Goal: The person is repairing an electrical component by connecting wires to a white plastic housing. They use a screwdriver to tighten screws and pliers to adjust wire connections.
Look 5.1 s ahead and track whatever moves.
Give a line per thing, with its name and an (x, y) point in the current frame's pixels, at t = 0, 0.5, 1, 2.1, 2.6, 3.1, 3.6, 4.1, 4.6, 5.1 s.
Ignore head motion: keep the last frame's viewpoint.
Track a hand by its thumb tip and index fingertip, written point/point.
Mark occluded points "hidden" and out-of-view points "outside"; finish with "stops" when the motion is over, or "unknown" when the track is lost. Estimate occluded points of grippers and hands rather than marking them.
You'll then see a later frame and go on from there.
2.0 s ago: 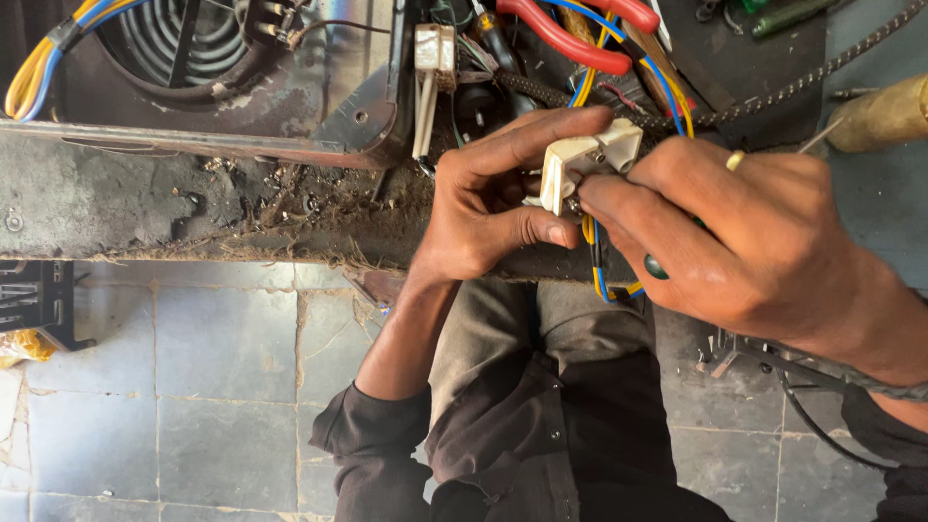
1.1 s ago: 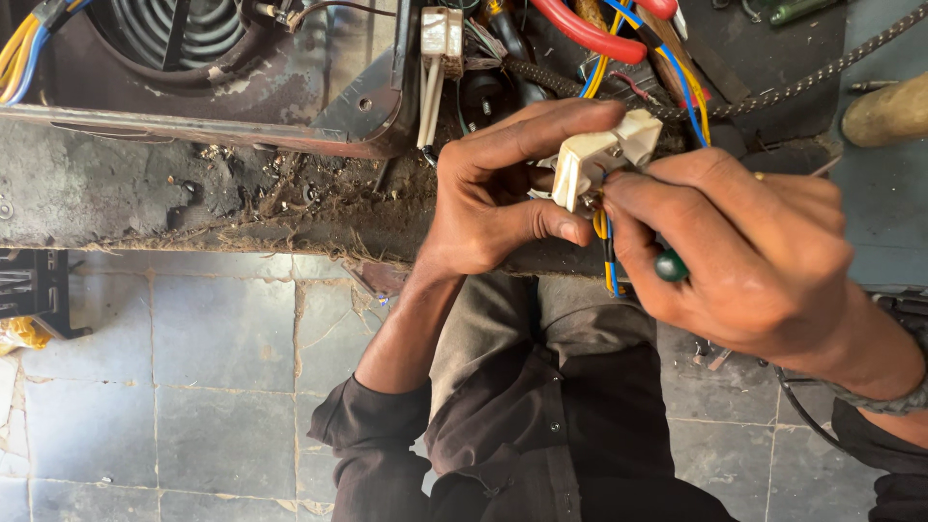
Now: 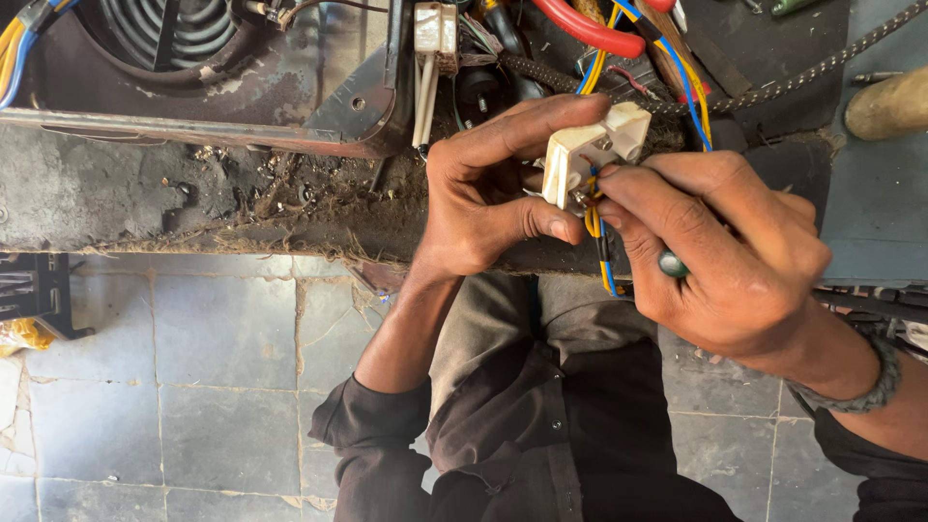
white plastic plug housing: (592, 151) (600, 160) (604, 150) (607, 146) (608, 153) (580, 157) (590, 156) (599, 153) (600, 155) (609, 175)
green-handled screwdriver: (677, 261) (734, 221) (742, 219) (696, 235) (689, 244) (732, 201) (673, 229) (659, 231) (663, 243) (672, 273)
blue and yellow wire bundle: (680, 67) (683, 71) (672, 78) (649, 63) (659, 69) (653, 68) (658, 66) (657, 74) (656, 78) (660, 84)
left hand: (577, 245)/(581, 118) (582, 244)/(591, 128) (584, 237)/(593, 117) (593, 231)/(598, 115) (594, 235)/(598, 123) (555, 237)/(568, 123) (573, 242)/(581, 130) (588, 238)/(590, 130) (585, 242)/(586, 136) (585, 269)/(593, 153)
right hand: (611, 197)/(618, 177) (635, 213)/(623, 186) (652, 194)/(624, 168) (631, 189)/(629, 161) (649, 185)/(624, 170) (619, 198)/(624, 166) (622, 189)/(637, 170) (611, 171)/(642, 154) (611, 184)/(632, 156) (607, 202)/(623, 185)

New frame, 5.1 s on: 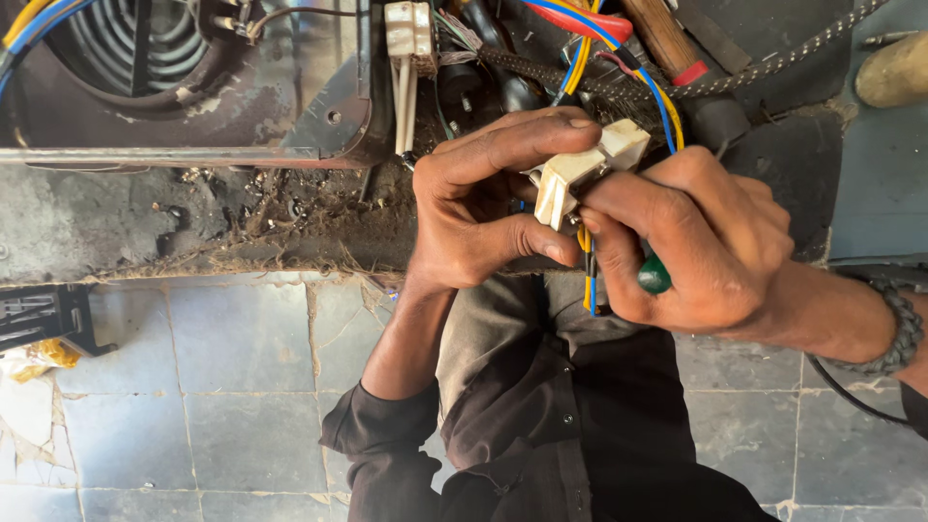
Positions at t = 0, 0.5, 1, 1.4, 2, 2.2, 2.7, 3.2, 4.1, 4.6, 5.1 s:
white plastic plug housing: (586, 170) (554, 183) (575, 171) (586, 165) (560, 152) (558, 147) (567, 153) (560, 167) (552, 168) (538, 164) (545, 181)
green-handled screwdriver: (657, 273) (659, 306) (673, 271) (668, 273) (682, 237) (657, 241) (661, 243) (651, 260) (695, 265) (671, 221) (698, 194)
blue and yellow wire bundle: (634, 65) (640, 61) (650, 59) (653, 67) (618, 75) (618, 65) (631, 66) (640, 65) (629, 89) (604, 64) (597, 63)
left hand: (568, 270)/(568, 146) (535, 268)/(528, 158) (547, 262)/(553, 141) (560, 264)/(568, 130) (536, 247)/(555, 99) (543, 246)/(547, 104) (550, 257)/(558, 111) (526, 262)/(555, 121) (502, 261)/(540, 113) (493, 242)/(547, 101) (498, 250)/(565, 111)
right hand: (586, 197)/(599, 182) (594, 251)/(599, 217) (598, 241)/(593, 197) (592, 210)/(611, 187) (592, 188)/(593, 162) (597, 191)/(596, 172) (590, 185)/(599, 166) (580, 186)/(582, 176) (585, 227)/(594, 189) (593, 216)/(578, 192) (602, 215)/(587, 174)

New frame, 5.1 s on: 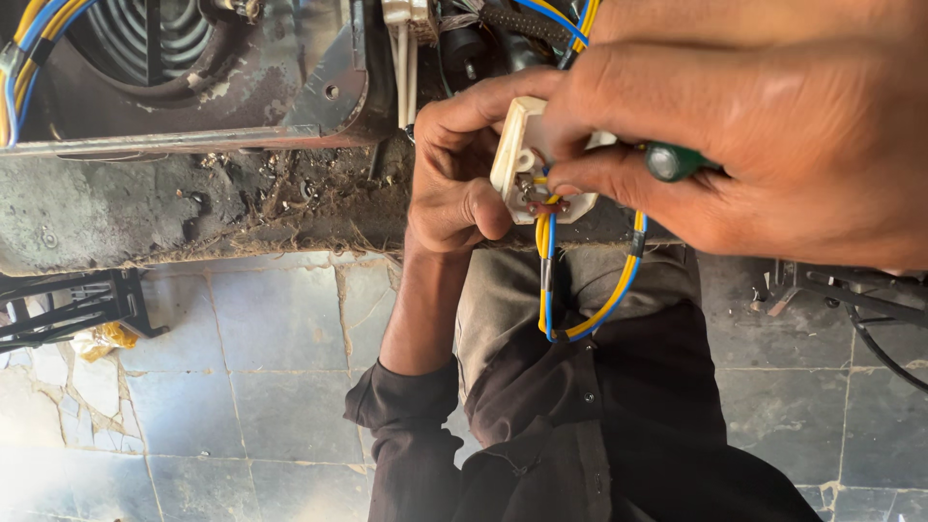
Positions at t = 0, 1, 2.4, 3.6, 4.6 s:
white plastic plug housing: (532, 157) (537, 90) (548, 59) (533, 53) (536, 39)
green-handled screwdriver: (676, 161) (805, 128) (664, 152) (527, 201) (517, 242)
blue and yellow wire bundle: (574, 32) (548, 26) outside outside outside
left hand: (482, 225)/(554, 85) (469, 127)/outside (553, 100)/outside (557, 84)/outside (538, 64)/outside
right hand: (584, 187)/(564, 145) (696, 113)/(667, 81) (674, 170)/(729, 126) (548, 207)/(496, 250) (535, 184)/(460, 253)

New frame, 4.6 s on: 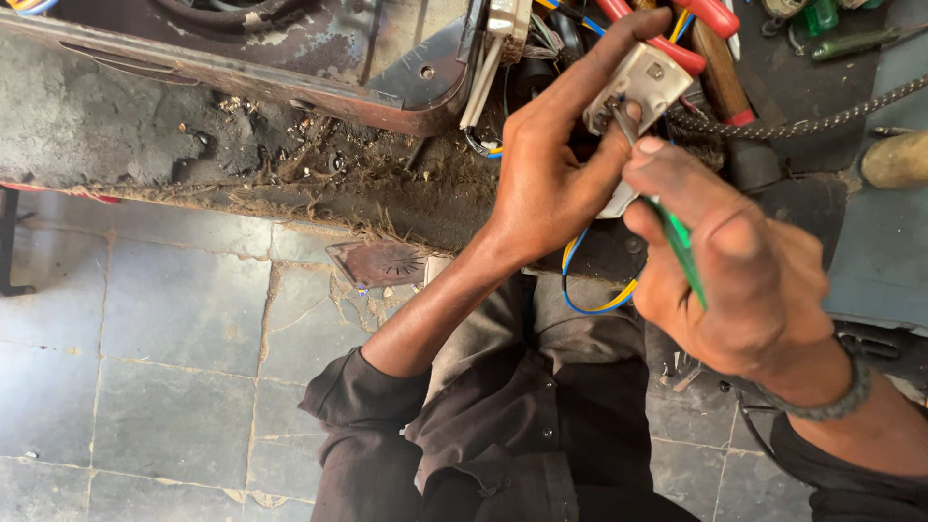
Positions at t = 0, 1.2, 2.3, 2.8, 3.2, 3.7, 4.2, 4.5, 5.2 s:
white plastic plug housing: (639, 90) (656, 75) (649, 90) (667, 95) (660, 94) (666, 95) (662, 93) (651, 86) (625, 92)
green-handled screwdriver: (670, 225) (722, 199) (681, 189) (728, 217) (679, 197) (681, 213) (664, 176) (658, 171) (716, 185)
blue and yellow wire bundle: (592, 26) (675, 136) (683, 132) (683, 144) (689, 137) (696, 145) (703, 139) (695, 133) (699, 104)
left hand: (626, 111)/(640, 24) (614, 125)/(629, 59) (605, 123)/(636, 69) (627, 132)/(654, 84) (625, 126)/(660, 85) (609, 139)/(667, 92) (619, 124)/(674, 79) (615, 120)/(662, 75) (622, 117)/(597, 28)
right hand: (638, 196)/(749, 185) (699, 223)/(699, 173) (686, 214)/(722, 182) (714, 204)/(726, 174) (684, 214)/(697, 183) (684, 220)/(675, 206) (692, 210)/(692, 174) (669, 199)/(682, 171) (718, 190)/(699, 156)

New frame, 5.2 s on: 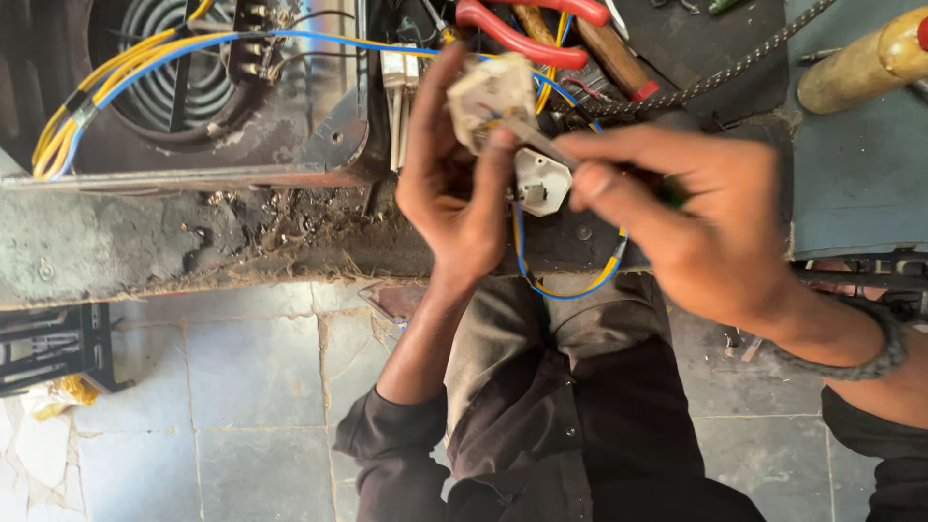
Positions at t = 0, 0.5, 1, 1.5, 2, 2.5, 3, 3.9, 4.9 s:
white plastic plug housing: (493, 104) (477, 104) (484, 113) (474, 101) (473, 91) (477, 98) (485, 103) (429, 95) (459, 96)
green-handled screwdriver: (594, 171) (672, 165) (552, 168) (555, 147) (626, 136) (632, 115) (634, 133) hidden (788, 91)
blue and yellow wire bundle: (566, 94) (541, 78) (531, 78) (536, 70) (536, 53) (526, 48) (518, 49) (501, 13) (541, 28)
left hand: (499, 128)/(445, 58) (454, 141)/(419, 60) (452, 147)/(382, 75) (444, 137)/(387, 68) (444, 149)/(429, 66) (465, 152)/(430, 73) (474, 162)/(437, 82) (444, 154)/(379, 93) (461, 152)/(402, 86)
right hand: (595, 176)/(573, 147) (625, 167)/(648, 125) (503, 183)/(515, 183) (502, 162)/(544, 156) (626, 163)/(629, 120) (652, 143)/(719, 48) (603, 148)/(607, 119) (534, 178)/(520, 167) (584, 156)/(592, 115)

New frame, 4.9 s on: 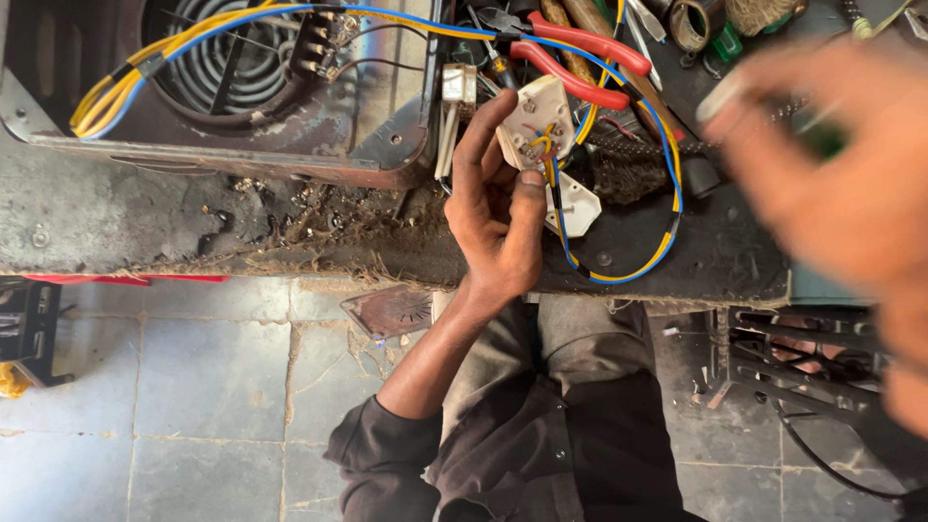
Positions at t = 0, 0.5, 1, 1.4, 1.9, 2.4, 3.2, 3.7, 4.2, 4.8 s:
white plastic plug housing: (536, 123) (550, 127) (552, 129) (534, 130) (544, 145) (557, 144) (574, 137) stops
green-handled screwdriver: (819, 138) (832, 151) (845, 164) (855, 175) (742, 205) (617, 217) (637, 201) (630, 205) (623, 218) (627, 225)
blue and yellow wire bundle: (616, 78) (626, 79) (622, 82) (608, 81) (607, 98) (617, 96) (610, 89) (612, 92) (617, 96) (619, 95)
left hand: (528, 169)/(490, 108) (539, 174)/(507, 115) (541, 175)/(511, 115) (528, 176)/(491, 115) (525, 179)/(507, 129) (531, 180)/(517, 128) (557, 187)/(507, 124) (567, 190)/(527, 131) (566, 191)/(529, 136) (551, 178)/(510, 135)
right hand: (646, 178)/(658, 146) (619, 188)/(632, 157) (664, 218)/(691, 182) (728, 229)/(761, 190) (691, 202)/(693, 170) (569, 204)/(576, 202) (596, 165)/(596, 146) (589, 175)/(599, 165) (589, 181)/(600, 173) (587, 190)/(590, 175)

